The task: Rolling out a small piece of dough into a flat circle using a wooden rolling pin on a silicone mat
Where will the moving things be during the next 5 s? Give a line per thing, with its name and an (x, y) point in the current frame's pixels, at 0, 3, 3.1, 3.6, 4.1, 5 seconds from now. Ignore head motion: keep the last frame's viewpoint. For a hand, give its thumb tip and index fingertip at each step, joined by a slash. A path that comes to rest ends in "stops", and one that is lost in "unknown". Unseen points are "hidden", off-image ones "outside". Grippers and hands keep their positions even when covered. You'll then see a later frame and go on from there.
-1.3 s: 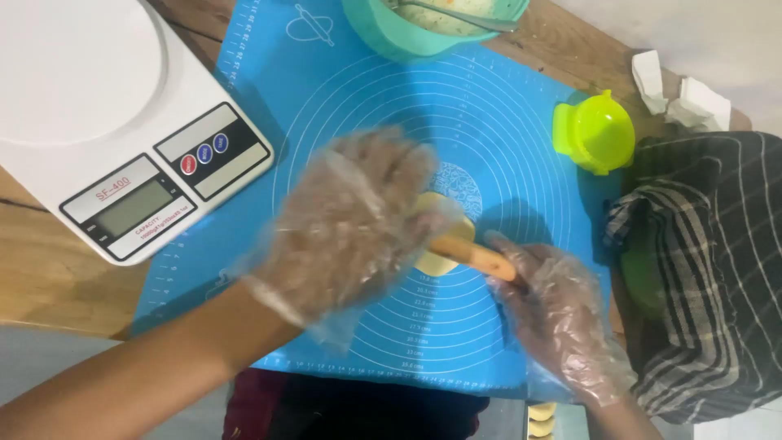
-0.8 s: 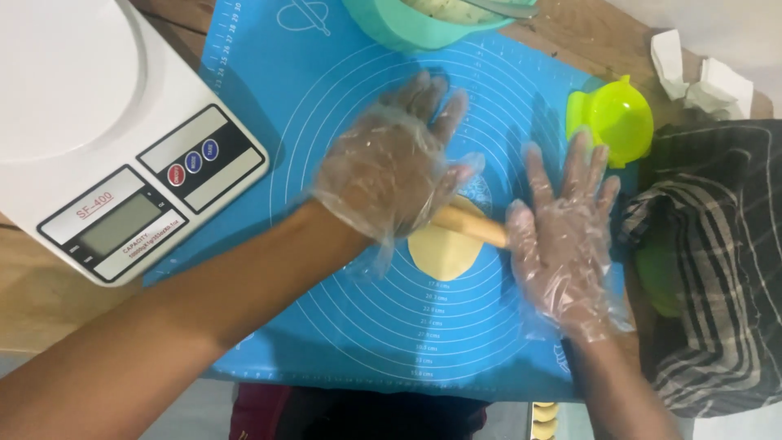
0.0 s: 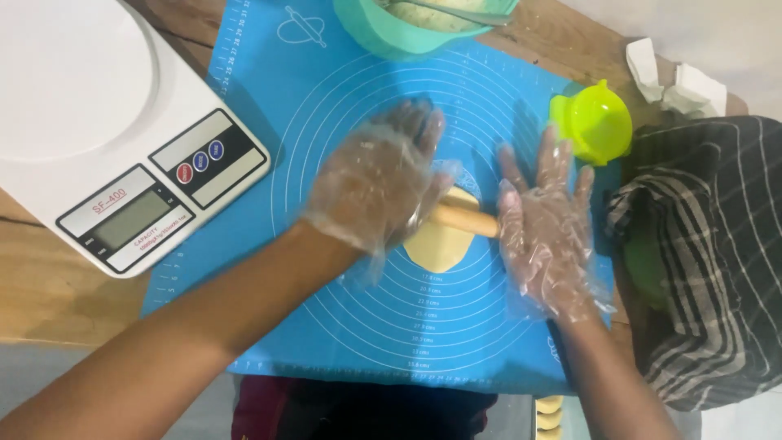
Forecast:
wooden rolling pin: (452, 216) (448, 251) (446, 246) (454, 222) (457, 200) (465, 203)
pale yellow piece of dough: (441, 232) (440, 241) (439, 241) (440, 248) stops
left hand: (457, 176)/(436, 115) (449, 219)/(433, 142) (448, 218)/(434, 143) (462, 175)/(450, 94) (484, 137)/(454, 53) (499, 125)/(454, 51)
right hand: (506, 194)/(507, 141) (496, 260)/(496, 231) (493, 263)/(487, 217) (511, 202)/(513, 145) (515, 156)/(522, 107) (511, 159)/(518, 118)

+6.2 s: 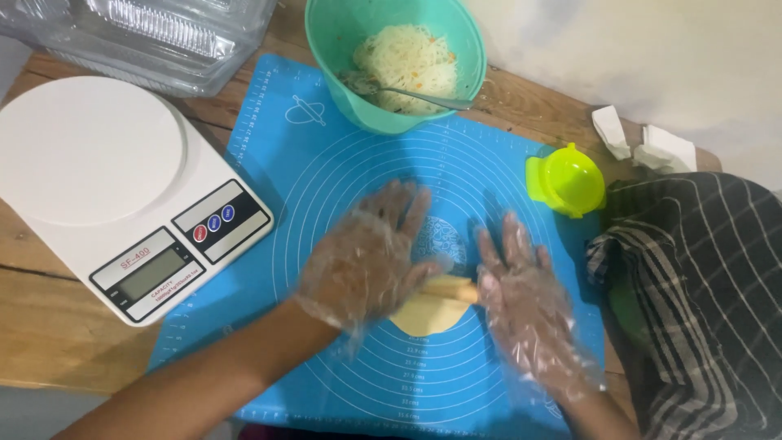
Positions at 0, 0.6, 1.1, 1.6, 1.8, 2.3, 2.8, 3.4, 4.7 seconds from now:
wooden rolling pin: (437, 287) (445, 255) (448, 224) (442, 258) (442, 262) (436, 283) (433, 316) (432, 345) (625, 288)
pale yellow piece of dough: (429, 303) (429, 294) (431, 287) (430, 291) (429, 293) (429, 293) (430, 288) (429, 293) (473, 300)
left hand: (440, 269)/(428, 188) (447, 214)/(430, 153) (446, 188)/(422, 142) (426, 194)/(397, 162) (439, 184)/(408, 159) (425, 244)/(415, 182) (414, 300)/(399, 237) (406, 370)/(398, 298) (453, 285)/(464, 292)
right hand: (482, 278)/(485, 223) (486, 222)/(491, 182) (476, 228)/(495, 216) (474, 245)/(486, 235) (476, 232)/(485, 218) (483, 265)/(485, 216) (473, 324)/(479, 266) (471, 366)/(493, 306) (606, 363)/(614, 325)

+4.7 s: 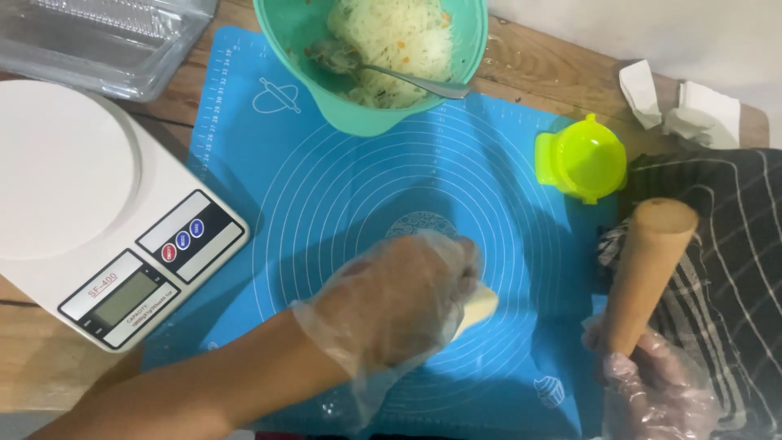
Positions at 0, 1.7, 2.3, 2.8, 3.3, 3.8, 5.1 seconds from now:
wooden rolling pin: (640, 287) (507, 270) (524, 279) (526, 279) (441, 298) (433, 288) (457, 232)
pale yellow piece of dough: (470, 306) (411, 269) (422, 273) (447, 304) (436, 276) (424, 273) (434, 272)
left hand: (449, 294)/(461, 298) (370, 238)/(342, 237) (396, 246)/(412, 219) (444, 287)/(435, 303) (435, 272)/(431, 202) (440, 255)/(420, 171) (447, 129)/(426, 118)
right hand: (611, 365)/(624, 325) (547, 325)/(550, 287) (556, 333)/(564, 302) (560, 331)/(569, 300) (506, 326)/(492, 294) (487, 282)/(512, 213) (528, 172)/(546, 115)

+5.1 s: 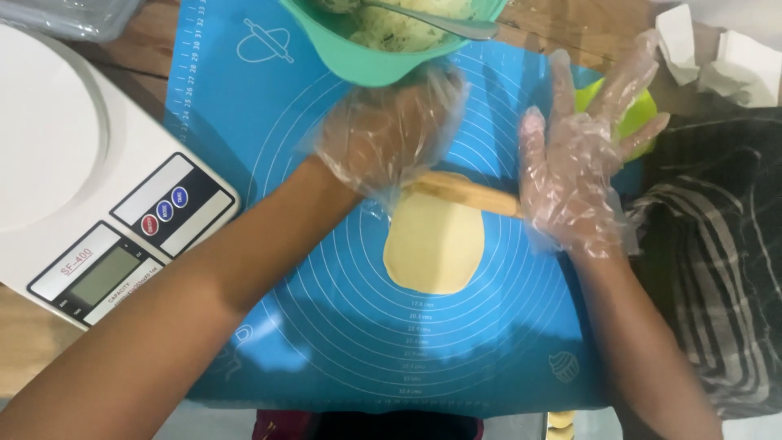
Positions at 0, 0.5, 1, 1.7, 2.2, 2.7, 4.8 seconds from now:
wooden rolling pin: (459, 192) (449, 193) (442, 221) (427, 286) (430, 320) (448, 352) (428, 264)
pale yellow piece of dough: (434, 236) (429, 232) (428, 239) (428, 258) (428, 268) stops
left hand: (449, 73)/(425, 58) (421, 107)/(445, 83) (432, 159)/(420, 78) (400, 282)/(387, 215) (386, 337)/(386, 280) (413, 259)/(342, 234) (419, 271)/(426, 207)
right hand: (541, 122)/(565, 53) (520, 130)/(544, 67) (500, 185)/(524, 118) (482, 286)/(495, 223) (483, 339)/(502, 279) (527, 364)/(516, 337) (486, 292)/(481, 246)

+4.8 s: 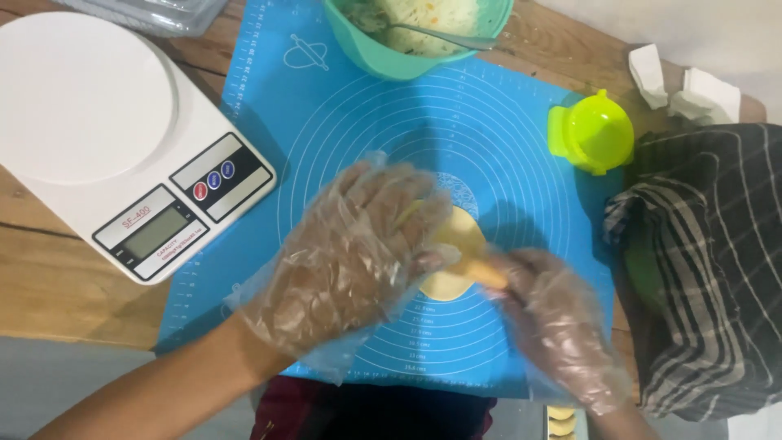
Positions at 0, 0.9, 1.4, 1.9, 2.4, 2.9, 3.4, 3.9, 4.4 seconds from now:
wooden rolling pin: (442, 257) (465, 212) (473, 201) (462, 224) (469, 193) (450, 254) (458, 213) (465, 192) (459, 196)
left hand: (439, 252)/(446, 198) (478, 158)/(478, 96) (479, 138)/(472, 73) (364, 205)/(410, 185) (428, 100)/(467, 81) (449, 233)/(444, 162) (461, 169)/(444, 112) (436, 195)/(474, 120) (462, 133)/(426, 133)
right hand: (493, 289)/(488, 247) (563, 167)/(580, 119) (612, 142)/(638, 97) (518, 243)/(532, 194) (517, 186)/(533, 178) (504, 224)/(504, 208) (513, 157)/(530, 126) (516, 118)/(521, 113) (502, 186)/(512, 169)

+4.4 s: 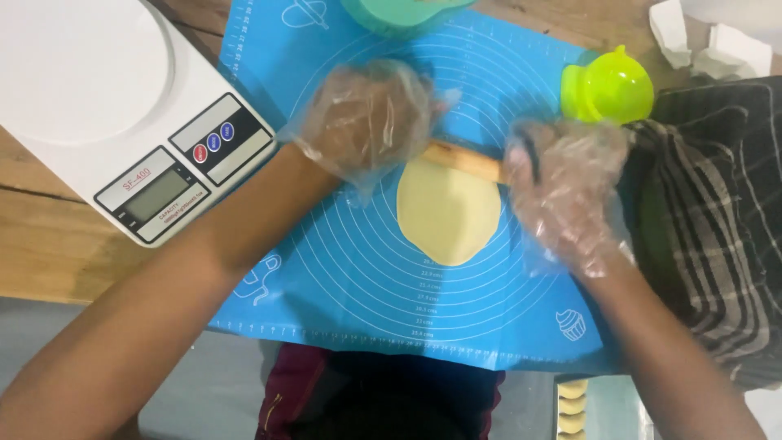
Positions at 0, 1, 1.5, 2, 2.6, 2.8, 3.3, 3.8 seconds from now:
wooden rolling pin: (462, 158) (458, 182) (459, 208) (459, 240) (459, 275) (455, 284) (586, 208) (604, 199)
left hand: (464, 89)/(428, 95) (358, 77)/(402, 51) (436, 163)/(428, 92) (413, 203)/(406, 159) (422, 274)/(406, 211) (427, 246)/(409, 253) (447, 160)/(459, 164) (473, 151)/(473, 154)
right hand: (506, 146)/(517, 130) (523, 106)/(540, 78) (517, 167)/(549, 111) (521, 214)/(541, 166) (509, 275)/(546, 219) (504, 301)/(505, 252) (620, 275)/(627, 244) (532, 254)/(557, 213)

